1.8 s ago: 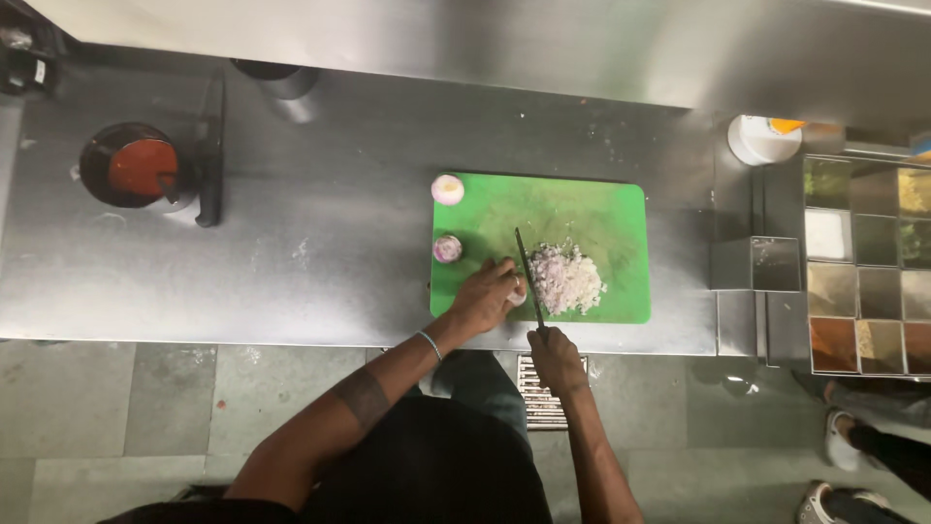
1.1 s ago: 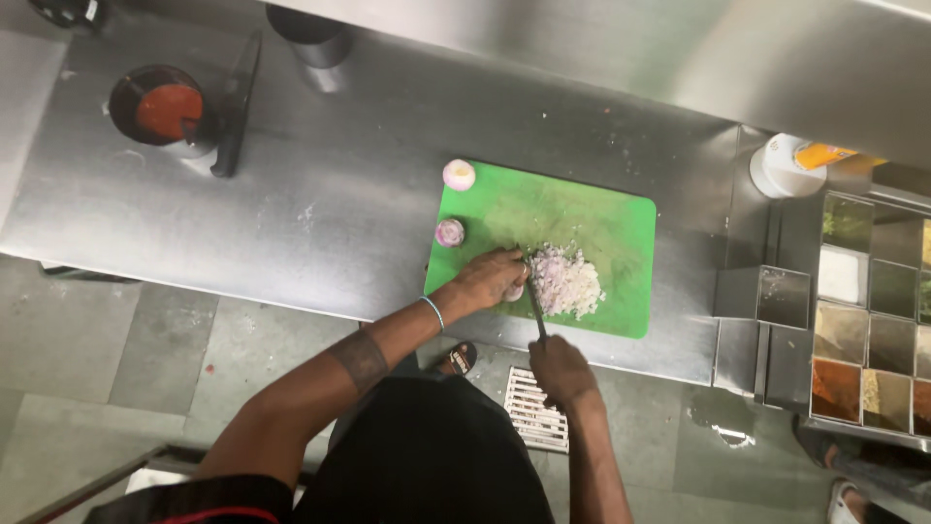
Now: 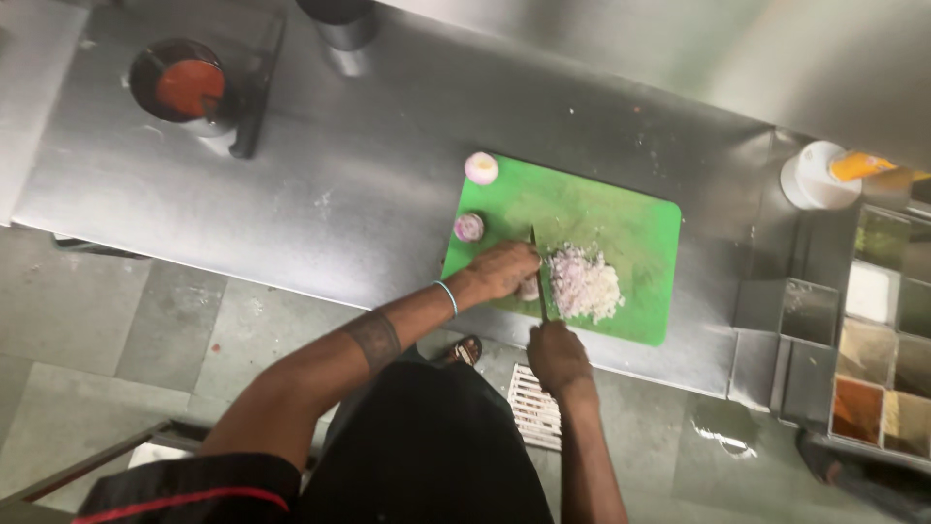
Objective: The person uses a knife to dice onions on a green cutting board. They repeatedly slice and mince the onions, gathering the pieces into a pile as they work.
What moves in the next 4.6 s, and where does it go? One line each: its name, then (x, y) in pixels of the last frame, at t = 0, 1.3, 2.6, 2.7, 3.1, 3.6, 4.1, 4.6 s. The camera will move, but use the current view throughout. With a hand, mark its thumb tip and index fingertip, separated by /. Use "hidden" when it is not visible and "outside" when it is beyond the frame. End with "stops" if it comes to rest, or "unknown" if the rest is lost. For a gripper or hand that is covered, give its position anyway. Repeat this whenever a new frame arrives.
black-handled kitchen knife: (541, 291) (558, 278) (537, 285) (535, 294) (530, 284) (536, 284) (551, 295) (552, 301)
left hand: (525, 284)/(525, 277) (523, 305)/(531, 259) (518, 295)/(528, 282) (518, 295)/(527, 281) (522, 292)/(525, 279) (525, 295)/(527, 277) (531, 295)/(536, 284) (533, 288)/(534, 284)
right hand: (526, 333)/(534, 337) (544, 330)/(546, 337) (524, 339)/(536, 339) (525, 342)/(538, 338) (527, 334)/(535, 333) (524, 329)/(535, 340) (538, 326)/(556, 324) (539, 331)/(552, 332)

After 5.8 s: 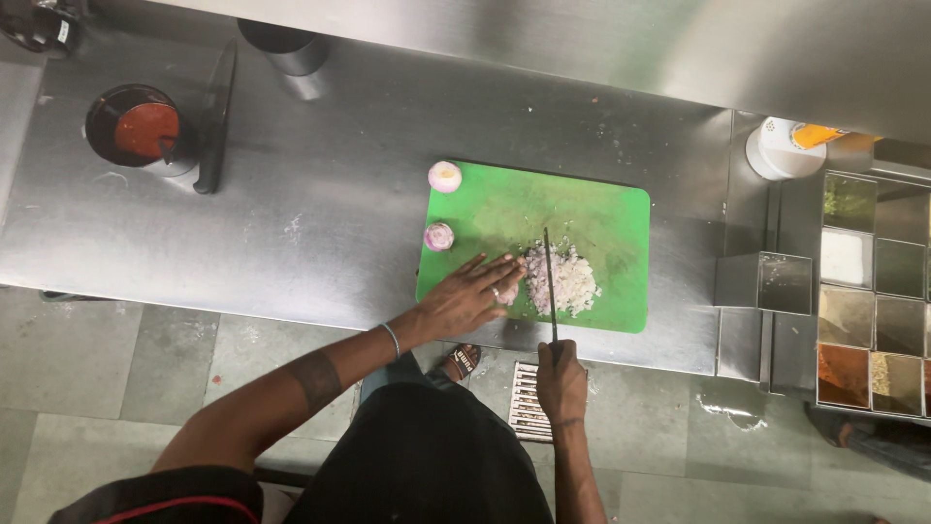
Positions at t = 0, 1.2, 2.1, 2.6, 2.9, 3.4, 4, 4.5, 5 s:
black-handled kitchen knife: (551, 295) (520, 293) (518, 295) (519, 288) (520, 285) (525, 290) (516, 288) (571, 273) (560, 299)
left hand: (505, 313)/(520, 274) (509, 304)/(508, 288) (507, 303)/(512, 287) (507, 306)/(510, 288) (507, 299)/(509, 283) (507, 291)/(510, 277) (505, 296)/(509, 278) (506, 302)/(527, 264) (493, 306)/(525, 264)
right hand: (543, 345)/(553, 351) (522, 349)/(526, 349) (520, 339)/(531, 339) (514, 336)/(528, 347) (523, 328)/(535, 341) (525, 342)/(532, 349) (509, 329)/(533, 328) (548, 328)/(554, 335) (539, 343)/(540, 353)

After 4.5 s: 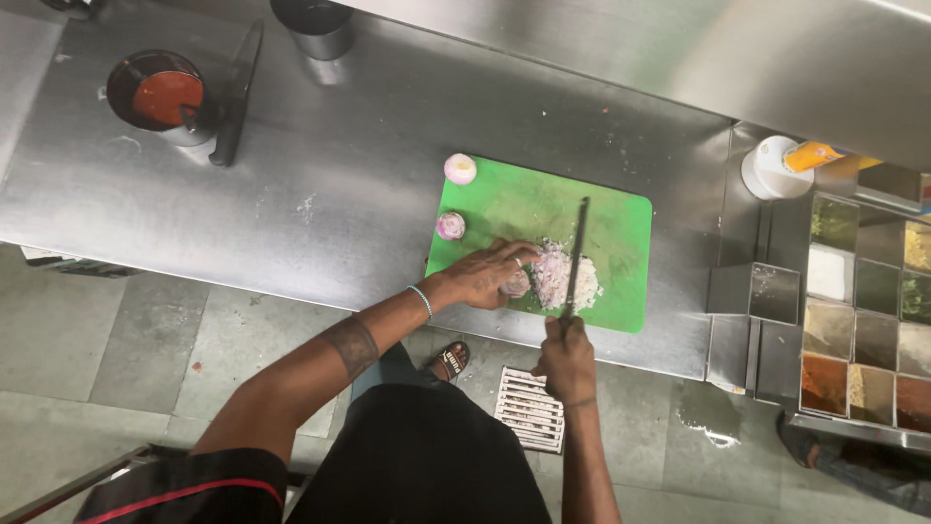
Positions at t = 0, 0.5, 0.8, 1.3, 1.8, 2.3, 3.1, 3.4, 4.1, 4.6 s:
black-handled kitchen knife: (573, 272) (561, 297) (539, 297) (524, 295) (521, 300) (512, 290) (517, 289) (519, 300) (514, 322) (501, 308)
left hand: (507, 297)/(530, 261) (493, 301)/(528, 262) (500, 300)/(514, 265) (502, 295)/(509, 277) stops
right hand: (548, 324)/(552, 333) (538, 338)/(538, 349) (526, 339)/(531, 351) (523, 352)/(528, 353) (515, 341)/(520, 351) (508, 333)/(520, 337) (507, 348)/(511, 342) (513, 371)/(517, 352) (504, 376)/(508, 369) (485, 353)/(493, 344)

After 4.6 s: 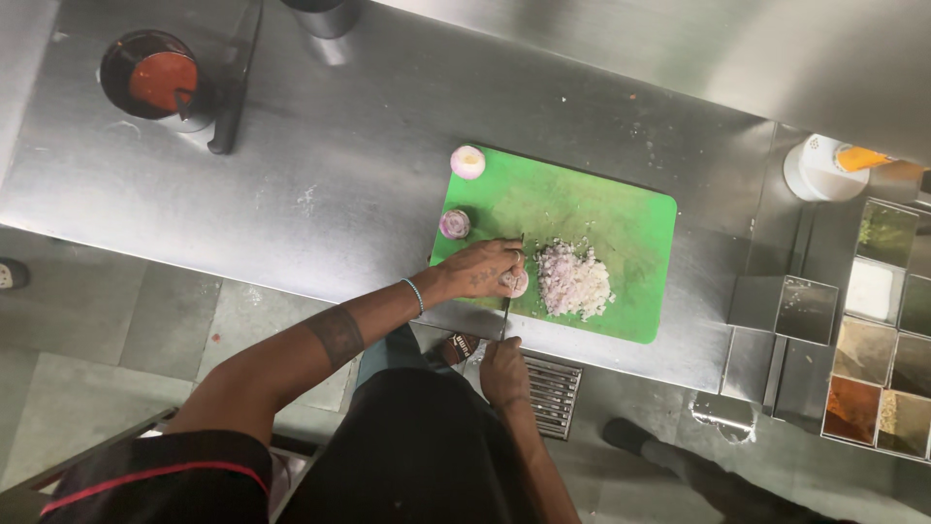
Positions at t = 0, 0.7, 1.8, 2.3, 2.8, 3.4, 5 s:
black-handled kitchen knife: (509, 303) (535, 293) (524, 293) (531, 291) (526, 298) (550, 295) hidden
peeled red onion half: (514, 281) (523, 283) (512, 280) (516, 277) (515, 279) (534, 269) (538, 264)
left hand: (510, 295)/(511, 275) (523, 287)/(528, 267) (507, 295)/(511, 271) (511, 293)/(514, 273) (510, 293)/(514, 274) (532, 279)/(533, 270) (545, 267)/(554, 263)
right hand: (490, 348)/(499, 339) (527, 337)/(529, 342) (521, 340)/(524, 347) (526, 337)/(532, 341) (527, 350)/(524, 337) (551, 306)/(537, 334) (544, 293)/(540, 327)

